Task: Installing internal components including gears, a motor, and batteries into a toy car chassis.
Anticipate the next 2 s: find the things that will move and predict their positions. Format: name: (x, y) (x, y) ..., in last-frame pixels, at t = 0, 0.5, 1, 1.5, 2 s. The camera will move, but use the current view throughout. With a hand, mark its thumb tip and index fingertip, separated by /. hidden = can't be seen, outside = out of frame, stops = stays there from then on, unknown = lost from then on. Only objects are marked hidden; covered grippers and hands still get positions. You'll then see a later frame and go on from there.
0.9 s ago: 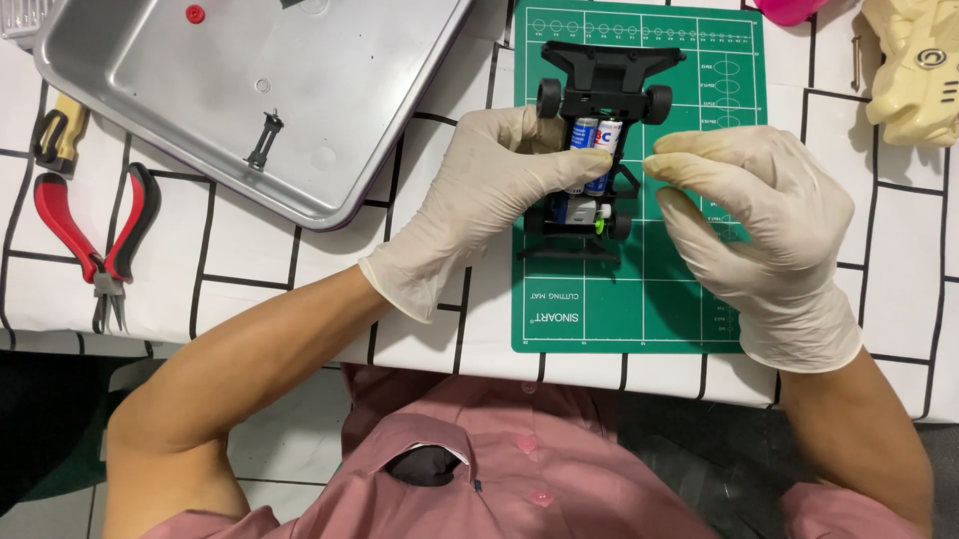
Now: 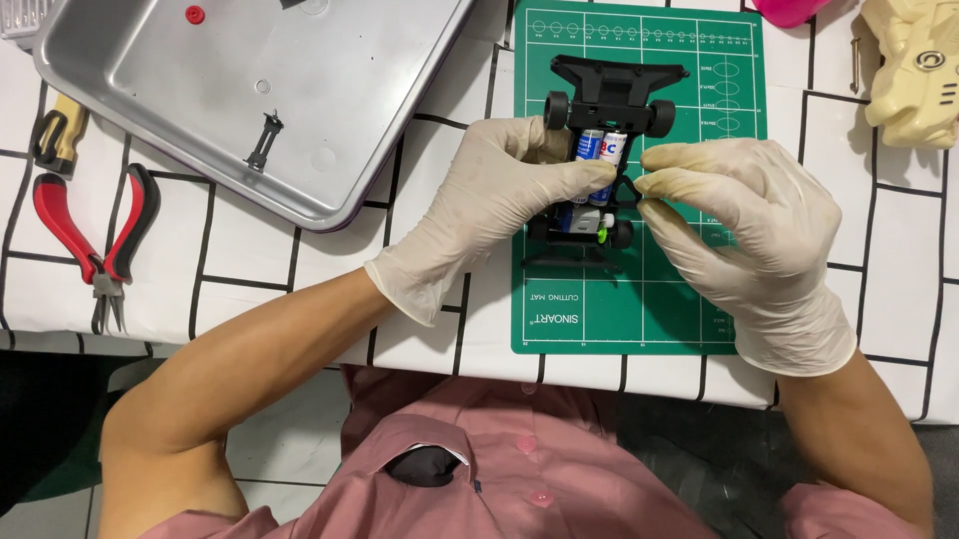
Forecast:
black toy car chassis with batteries: (596, 165) (599, 167) (621, 183) (626, 205) (625, 203)
left hand: (612, 173)/(597, 165) (614, 175)/(599, 167) (631, 203)/(618, 192) (637, 223)/(625, 216) (635, 222)/(622, 211)
right hand: (639, 184)/(651, 178) (637, 188)/(657, 188) (697, 166)/(727, 80) (677, 161)/(650, 116) (688, 156)/(654, 117)

